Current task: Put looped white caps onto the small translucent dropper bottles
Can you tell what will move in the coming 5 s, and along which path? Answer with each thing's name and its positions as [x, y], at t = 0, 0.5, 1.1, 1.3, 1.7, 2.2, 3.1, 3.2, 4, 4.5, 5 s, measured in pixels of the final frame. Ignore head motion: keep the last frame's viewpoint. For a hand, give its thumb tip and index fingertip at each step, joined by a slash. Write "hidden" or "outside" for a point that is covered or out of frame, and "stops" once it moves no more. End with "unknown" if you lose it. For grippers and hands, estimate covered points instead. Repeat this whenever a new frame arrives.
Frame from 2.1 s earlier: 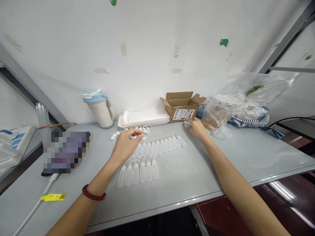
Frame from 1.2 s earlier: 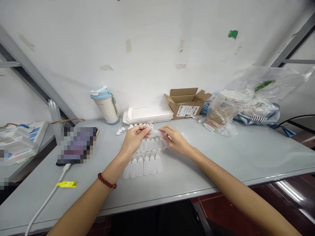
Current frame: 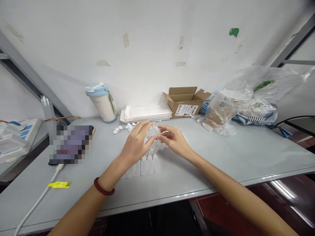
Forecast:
small translucent dropper bottle: [157, 132] [158, 135] [164, 161] [163, 163] stops
small translucent dropper bottle: hidden hidden hidden hidden hidden hidden hidden hidden [204, 123] [185, 123] [161, 123]
looped white cap: [154, 127] [156, 130] [163, 152] hidden hidden hidden [161, 155] stops
looped white cap: hidden hidden hidden hidden hidden hidden hidden hidden [148, 122] [146, 128] [146, 127]
left hand: [154, 135]/[156, 124] [158, 142]/[161, 131] [165, 166]/[163, 159] [163, 167]/[161, 164] [161, 167]/[161, 161] [162, 168]/[160, 161] [143, 133]/[144, 136] [139, 130]/[141, 131] [151, 124]/[150, 125] [150, 128]/[147, 130] [146, 126]/[147, 129]
right hand: [158, 136]/[155, 128] [158, 137]/[159, 133] [167, 152]/[170, 158] [169, 158]/[172, 161] [169, 159]/[171, 162] [168, 155]/[164, 159] [190, 122]/[187, 124] [201, 120]/[198, 121] [208, 127]/[202, 123] [209, 129]/[205, 127] [161, 128]/[161, 126]

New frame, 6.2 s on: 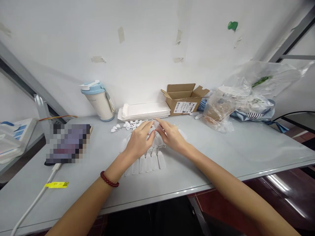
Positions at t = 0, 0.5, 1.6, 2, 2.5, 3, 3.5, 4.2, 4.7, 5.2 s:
small translucent dropper bottle: [157, 125] [159, 125] [158, 131] [159, 131] [160, 130] [164, 138] [168, 160] stops
looped white cap: [154, 123] [158, 121] [158, 126] [159, 124] [160, 123] [163, 131] hidden hidden [165, 153] [165, 153]
left hand: [153, 130]/[156, 123] [155, 131]/[161, 125] [159, 136]/[163, 125] [161, 137]/[162, 122] [160, 135]/[162, 124] [165, 143]/[168, 131] [171, 172]/[168, 158] [172, 169]/[167, 158] [156, 135]/[155, 139] [144, 124]/[148, 118]
right hand: [158, 129]/[154, 119] [158, 126]/[157, 121] [157, 129]/[155, 126] [160, 126]/[154, 126] [161, 127]/[157, 125] [163, 135]/[160, 134] [172, 159]/[175, 160] [171, 159]/[174, 161] [173, 143]/[174, 144] [199, 121]/[190, 115]

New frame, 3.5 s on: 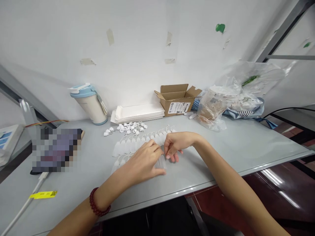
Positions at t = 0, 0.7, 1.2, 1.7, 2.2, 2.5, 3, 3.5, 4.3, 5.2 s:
small translucent dropper bottle: hidden hidden hidden hidden hidden hidden [185, 121] [153, 129] [150, 134] [151, 131]
looped white cap: hidden hidden hidden hidden [135, 119] [133, 124] [139, 130] [144, 131] [146, 133] [147, 130]
left hand: [165, 173]/[162, 160] [167, 170]/[162, 159] [150, 136]/[149, 141] [138, 126]/[143, 120] [135, 120]/[138, 118] [135, 124]/[133, 122] [140, 129]/[139, 128] [145, 130]/[144, 128] [147, 131]/[147, 130] [150, 130]/[147, 132]
right hand: [166, 161]/[169, 161] [166, 161]/[168, 162] [168, 144]/[169, 145] [193, 121]/[184, 115] [196, 120]/[188, 116] [196, 121]/[188, 117] [188, 123]/[182, 119] [156, 131]/[152, 126] [149, 137]/[147, 132] [149, 134]/[151, 130]

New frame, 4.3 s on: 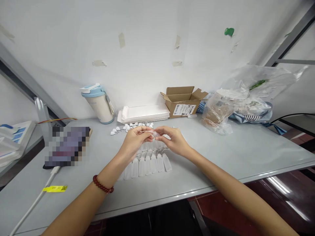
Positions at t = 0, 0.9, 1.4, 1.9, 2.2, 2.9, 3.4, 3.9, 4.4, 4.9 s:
small translucent dropper bottle: [156, 134] [158, 132] [159, 132] [158, 133] [158, 132] [159, 130] [162, 141] [174, 162] stops
looped white cap: [152, 134] [154, 131] [155, 131] [155, 131] [155, 131] [157, 127] [161, 136] [166, 145] [170, 155] [170, 153]
left hand: [154, 132]/[154, 131] [157, 131]/[154, 132] [157, 131]/[156, 131] [159, 133]/[155, 132] [158, 133]/[156, 129] [156, 135]/[158, 125] [165, 146]/[166, 136] [174, 169]/[173, 160] [175, 172]/[170, 156] [175, 170]/[168, 158]
right hand: [156, 137]/[153, 133] [156, 135]/[157, 131] [157, 134]/[158, 131] [156, 136]/[155, 132] [156, 137]/[156, 131] [158, 132]/[161, 129] [162, 138]/[164, 138] [179, 156]/[178, 160] [176, 159]/[178, 160] [176, 158]/[178, 159]

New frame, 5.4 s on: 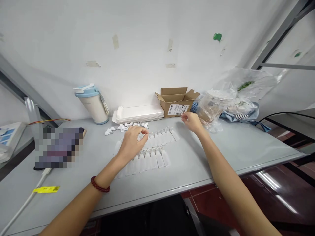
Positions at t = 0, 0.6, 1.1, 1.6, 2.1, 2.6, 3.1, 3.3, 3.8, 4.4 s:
small translucent dropper bottle: hidden hidden [184, 118] [162, 121] [149, 133] [149, 133] [153, 131] [155, 130] [165, 138] [172, 156]
looped white cap: hidden hidden hidden [135, 125] [145, 132] [146, 132] [151, 125] [154, 123] [165, 132] [166, 140]
left hand: [146, 135]/[148, 136] [138, 121]/[141, 122] [140, 119]/[142, 120] [135, 127]/[136, 127] [144, 130]/[145, 130] [147, 131]/[148, 131] [150, 133]/[148, 128] [157, 134]/[157, 123] [167, 143]/[168, 132] [174, 162]/[171, 152]
right hand: [184, 119]/[181, 118] [189, 120]/[183, 115] [187, 121]/[183, 116] [164, 123]/[161, 119] [151, 136]/[147, 132] [151, 137]/[145, 130] [154, 130]/[151, 125] [156, 128]/[153, 122] [167, 135]/[163, 134] [172, 153]/[178, 154]

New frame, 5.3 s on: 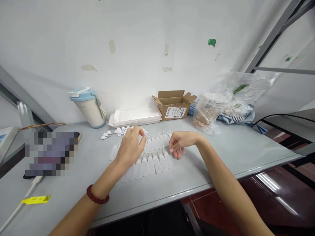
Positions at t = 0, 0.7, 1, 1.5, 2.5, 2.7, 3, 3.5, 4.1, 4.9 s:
small translucent dropper bottle: hidden [173, 138] [174, 139] [175, 137] [144, 130] [143, 133] [145, 135] [148, 138] [147, 138] [146, 135]
looped white cap: hidden [144, 128] [141, 129] [136, 131] [140, 126] [137, 128] [140, 129] [143, 130] [142, 130] [140, 131]
left hand: [144, 135]/[144, 136] [144, 129]/[145, 130] [146, 132]/[147, 132] [137, 131]/[139, 130] [138, 127]/[137, 124] [137, 127]/[136, 124] [139, 128]/[138, 127] [144, 131]/[141, 129] [142, 131]/[140, 122] [145, 131]/[143, 139]
right hand: [171, 153]/[175, 155] [176, 127]/[177, 130] [172, 134]/[174, 135] [173, 136]/[174, 138] [143, 129]/[140, 127] [140, 133]/[140, 128] [143, 131]/[144, 127] [146, 136]/[146, 131] [145, 137]/[143, 132] [146, 133]/[148, 133]

